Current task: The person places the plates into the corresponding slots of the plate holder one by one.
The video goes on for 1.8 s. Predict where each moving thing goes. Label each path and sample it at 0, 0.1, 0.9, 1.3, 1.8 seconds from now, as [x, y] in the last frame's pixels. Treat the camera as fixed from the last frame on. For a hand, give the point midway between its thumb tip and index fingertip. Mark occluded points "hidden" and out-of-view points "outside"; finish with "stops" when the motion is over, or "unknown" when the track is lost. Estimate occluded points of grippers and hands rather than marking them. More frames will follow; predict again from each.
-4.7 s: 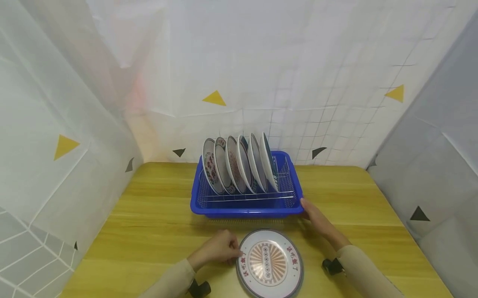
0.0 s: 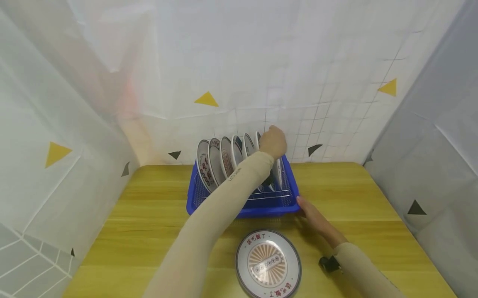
left hand: [281, 138] [281, 140] [278, 140] [282, 143] [291, 127]

